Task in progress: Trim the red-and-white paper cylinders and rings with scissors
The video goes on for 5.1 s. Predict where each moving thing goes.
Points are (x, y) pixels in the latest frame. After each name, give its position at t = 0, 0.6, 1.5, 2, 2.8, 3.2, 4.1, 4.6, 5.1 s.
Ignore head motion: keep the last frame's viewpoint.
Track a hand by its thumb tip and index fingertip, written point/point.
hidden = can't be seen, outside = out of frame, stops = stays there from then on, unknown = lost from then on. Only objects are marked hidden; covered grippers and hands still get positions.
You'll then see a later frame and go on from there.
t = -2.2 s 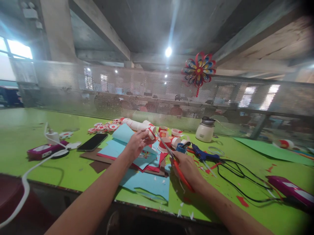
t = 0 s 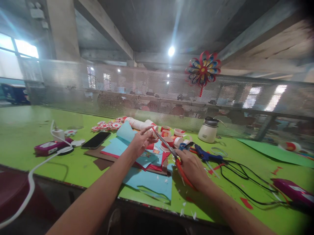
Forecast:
right hand: (180, 159)/(173, 152) (180, 159)/(174, 153) (181, 159)/(176, 159) (182, 160)/(177, 162) (180, 158)/(173, 154) (181, 159)/(176, 160) (179, 159)/(173, 154) (179, 159)/(173, 153) (181, 158)/(175, 158)

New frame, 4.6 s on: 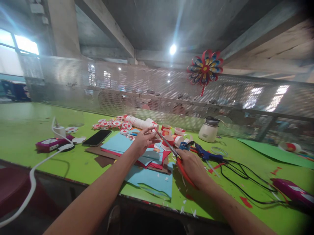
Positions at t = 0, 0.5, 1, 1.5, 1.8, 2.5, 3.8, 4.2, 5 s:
right hand: (180, 157)/(173, 152) (181, 157)/(175, 156) (180, 158)/(173, 153) (179, 159)/(172, 152) (179, 159)/(172, 153) (180, 158)/(176, 161) (181, 158)/(174, 158) stops

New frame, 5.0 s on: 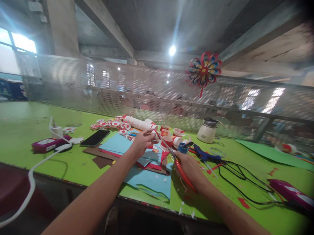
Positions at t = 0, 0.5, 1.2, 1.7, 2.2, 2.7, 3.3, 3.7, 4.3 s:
right hand: (179, 159)/(173, 159) (180, 159)/(175, 161) (178, 161)/(170, 158) (178, 161)/(170, 154) (177, 160)/(170, 150) (175, 159)/(170, 152) stops

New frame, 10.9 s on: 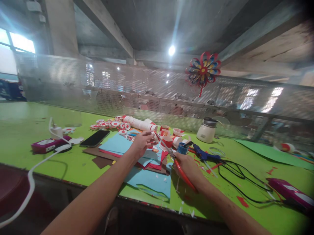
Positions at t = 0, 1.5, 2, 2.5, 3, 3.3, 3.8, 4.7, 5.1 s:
red-handled scissors: (175, 161) (176, 161) (176, 161) (176, 162) (176, 161) (176, 160) (170, 156) (168, 155) (169, 153)
left hand: (156, 135)/(154, 133) (157, 136)/(154, 132) (155, 135)/(154, 133) (155, 136)/(154, 134) (156, 136)/(154, 134) (155, 137)/(153, 134) (151, 133)/(151, 132) stops
right hand: (178, 163)/(170, 159) (177, 163)/(171, 159) (177, 163)/(171, 160) (177, 162)/(171, 160) (177, 163)/(173, 162) (175, 162)/(171, 161) (163, 155)/(166, 159) (161, 154)/(162, 156) (161, 151)/(164, 159)

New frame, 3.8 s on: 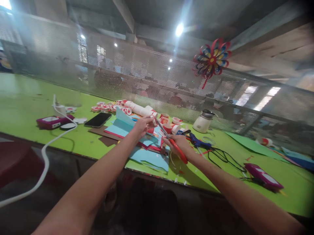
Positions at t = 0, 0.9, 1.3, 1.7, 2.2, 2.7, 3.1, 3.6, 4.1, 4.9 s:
red-handled scissors: (170, 140) (169, 139) (169, 137) (172, 136) (176, 136) (174, 137) stops
small red-and-white paper piece: (154, 120) (153, 119) (152, 119) (155, 115) (161, 114) (160, 115) (160, 116) (160, 116) stops
left hand: (155, 118)/(155, 117) (154, 116)/(153, 116) (154, 118)/(152, 116) (157, 114)/(155, 113) (162, 114)/(162, 112) (161, 114)/(160, 112) (162, 114)/(160, 113) (162, 115)/(161, 114) (162, 116)/(160, 114) (159, 115)/(159, 114)
right hand: (164, 138)/(166, 142) (163, 138)/(162, 139) (164, 135)/(164, 142) (166, 134)/(165, 137) (170, 134)/(169, 138) (169, 136)/(168, 140) stops

